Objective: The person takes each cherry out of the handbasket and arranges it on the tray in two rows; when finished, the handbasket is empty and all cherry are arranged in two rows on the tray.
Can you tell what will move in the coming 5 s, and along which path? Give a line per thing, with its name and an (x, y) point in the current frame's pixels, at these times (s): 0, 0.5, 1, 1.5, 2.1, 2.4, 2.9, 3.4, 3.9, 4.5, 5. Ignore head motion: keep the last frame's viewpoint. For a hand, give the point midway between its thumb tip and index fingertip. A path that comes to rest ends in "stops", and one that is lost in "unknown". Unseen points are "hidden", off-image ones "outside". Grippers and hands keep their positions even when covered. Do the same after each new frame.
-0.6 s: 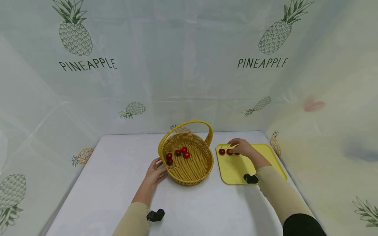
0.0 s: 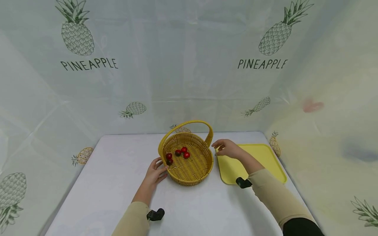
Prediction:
red cherry: (187, 155) (187, 155) (187, 155) (187, 155) (187, 155) (186, 155) (186, 155) (187, 156) (189, 156) (194, 157) (199, 157)
right hand: (215, 152) (203, 156) (196, 157) (191, 156) (187, 157) (186, 158) (185, 158) (186, 159) (189, 158) (193, 160) (198, 162)

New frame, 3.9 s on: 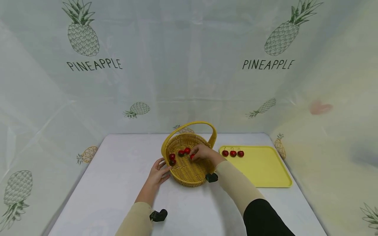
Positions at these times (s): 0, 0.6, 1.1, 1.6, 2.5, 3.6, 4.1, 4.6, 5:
red cherry: (193, 157) (197, 158) (203, 158) (210, 159) (228, 159) (237, 154) (241, 152) (246, 151) (248, 151)
right hand: (192, 159) (196, 161) (201, 163) (209, 164) (227, 159) (238, 156) (243, 153) (248, 152) (248, 152)

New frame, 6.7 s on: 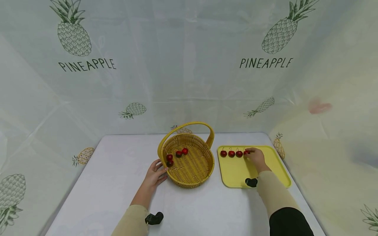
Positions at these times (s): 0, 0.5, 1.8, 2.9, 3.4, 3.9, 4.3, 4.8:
right hand: (248, 155) (249, 153) (226, 149) (196, 158) (187, 159) (182, 156) stops

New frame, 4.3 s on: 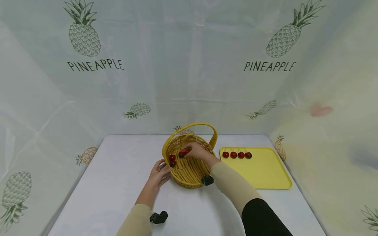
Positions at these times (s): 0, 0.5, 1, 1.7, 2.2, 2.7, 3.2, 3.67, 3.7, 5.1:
dark red cherry: (181, 155) (181, 155) (181, 155) (181, 155) (183, 155) (186, 156) (191, 160) (197, 163) (198, 163) (224, 157)
right hand: (184, 155) (183, 155) (181, 155) (181, 156) (182, 157) (186, 158) (191, 163) (196, 166) (197, 166) (224, 160)

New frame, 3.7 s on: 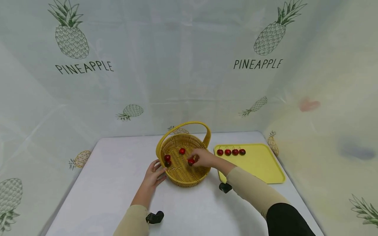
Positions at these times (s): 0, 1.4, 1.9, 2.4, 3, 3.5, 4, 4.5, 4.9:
dark red cherry: (191, 162) (217, 155) (222, 156) (223, 159) (224, 161) stops
right hand: (191, 165) (217, 158) (222, 160) (223, 161) (223, 164) stops

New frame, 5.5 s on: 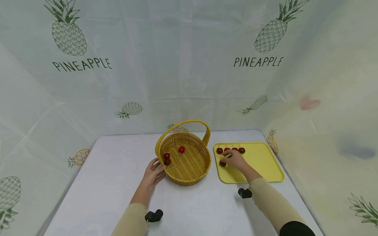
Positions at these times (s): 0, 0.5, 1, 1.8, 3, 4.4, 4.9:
right hand: (223, 160) (217, 154) (201, 153) (187, 151) (180, 151) (181, 153) (184, 153)

